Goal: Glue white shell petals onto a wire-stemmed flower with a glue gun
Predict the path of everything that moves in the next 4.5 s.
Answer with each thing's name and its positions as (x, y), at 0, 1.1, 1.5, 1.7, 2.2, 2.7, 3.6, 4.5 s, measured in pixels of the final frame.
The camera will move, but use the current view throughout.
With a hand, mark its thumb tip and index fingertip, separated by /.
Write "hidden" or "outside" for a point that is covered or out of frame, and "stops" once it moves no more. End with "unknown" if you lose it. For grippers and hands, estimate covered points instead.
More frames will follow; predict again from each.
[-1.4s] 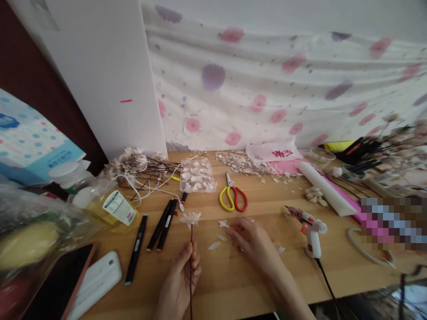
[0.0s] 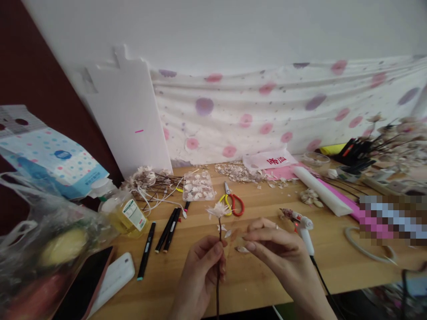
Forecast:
white shell flower on wire stem: (219, 217) (241, 221) (242, 221) (243, 223) (241, 226) (242, 228) (242, 227) (248, 229)
white shell petal: (243, 236) (255, 217) (257, 217) (257, 218) (265, 221) (262, 226) stops
left hand: (224, 244)/(223, 244) (252, 256)/(248, 257) (255, 256)/(249, 258) (254, 256)/(249, 257) (254, 261)/(247, 263) (255, 265)/(247, 265) (255, 262)/(245, 261) (256, 262)/(253, 266)
right hand: (243, 240)/(242, 239) (256, 223)/(256, 224) (255, 222)/(254, 225) (255, 222)/(254, 226) (256, 223)/(255, 230) (251, 227)/(252, 234) (253, 226)/(253, 236) (250, 239)/(242, 247)

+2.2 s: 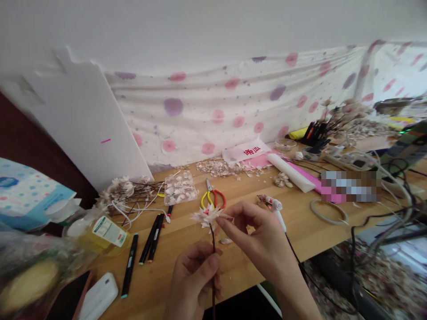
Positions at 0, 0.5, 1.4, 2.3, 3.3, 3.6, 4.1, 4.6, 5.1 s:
white shell flower on wire stem: (209, 222) (207, 224) (208, 223) (213, 224) (218, 232) (217, 234) (215, 233) (216, 229) (222, 229)
white shell petal: (221, 214) (218, 220) (219, 220) (222, 220) (228, 229) (230, 232) (227, 230) (228, 231) (230, 235)
left hand: (218, 253)/(218, 255) (215, 258)/(215, 258) (215, 255)/(214, 254) (217, 254)/(220, 258) (229, 262)/(227, 263) (226, 263)/(227, 271) (222, 264)/(225, 267) (232, 259)/(226, 261) (234, 261)/(233, 266)
right hand: (219, 217)/(220, 224) (214, 221)/(217, 227) (216, 221)/(219, 229) (215, 233)/(212, 241) (218, 229)/(223, 254) (221, 234)/(225, 260) (223, 233)/(228, 258) (220, 235)/(229, 260) (229, 237)/(232, 259)

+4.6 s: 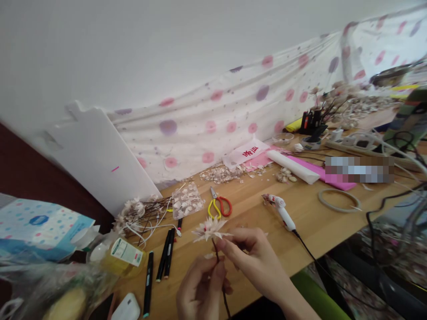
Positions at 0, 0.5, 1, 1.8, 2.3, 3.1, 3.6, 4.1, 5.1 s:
white shell flower on wire stem: (211, 235) (215, 234) (235, 261) (229, 249) (216, 240) (224, 251) (227, 258) (217, 253) (167, 264)
left hand: (226, 260)/(225, 263) (226, 262)/(229, 268) (246, 302)/(247, 290) (232, 281)/(238, 276) (221, 273)/(230, 276) (228, 284)/(233, 278) (230, 290)/(238, 284) (218, 286)/(231, 288) (191, 280)/(199, 295)
right hand: (212, 239)/(227, 263) (217, 240)/(226, 261) (229, 278)/(239, 286) (233, 262)/(233, 266) (237, 267)/(227, 264) (223, 265)/(222, 262) (229, 261)/(225, 269) (224, 264)/(220, 262) (204, 284)/(212, 300)

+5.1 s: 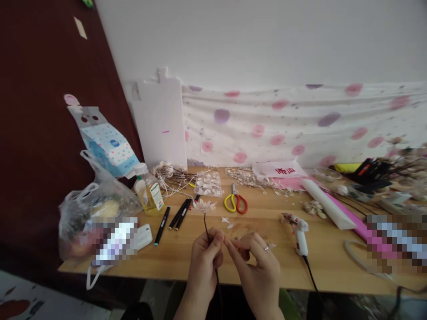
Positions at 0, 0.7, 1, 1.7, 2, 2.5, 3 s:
white shell flower on wire stem: (205, 212) (195, 211) (206, 216) (229, 235) (196, 214) (217, 220) (202, 214)
left hand: (225, 230)/(219, 246) (202, 218)/(202, 231) (224, 227)/(224, 234) (227, 244)/(235, 247) (215, 223)/(213, 239) (235, 226)/(236, 239) (221, 223)/(222, 233)
right hand: (230, 239)/(232, 252) (221, 233)/(225, 243) (235, 229)/(242, 243) (238, 235)/(246, 248) (250, 229)/(258, 241) (238, 234)/(245, 245) (245, 232)/(246, 232)

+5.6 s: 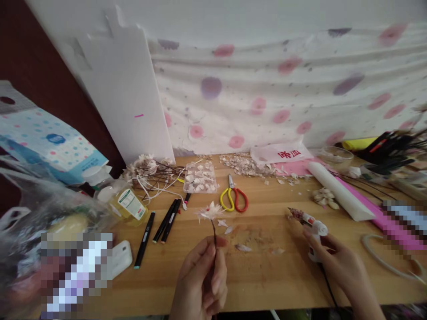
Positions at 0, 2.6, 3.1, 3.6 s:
white glue gun with red pattern: (312, 228) (267, 278) (266, 283) (265, 278)
right hand: (304, 232)/(309, 239) (261, 314)/(277, 294) (257, 319)/(271, 294) (256, 308)/(266, 287)

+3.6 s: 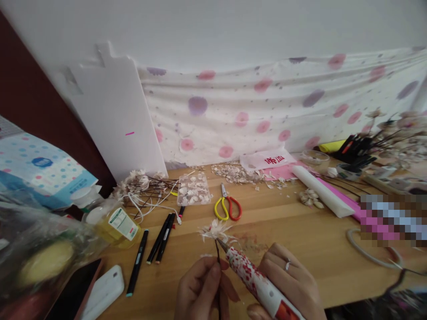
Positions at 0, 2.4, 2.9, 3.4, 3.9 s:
white shell flower on wire stem: hidden (172, 243) (167, 240) (174, 234) (205, 229)
white glue gun with red pattern: (257, 282) (309, 233) stops

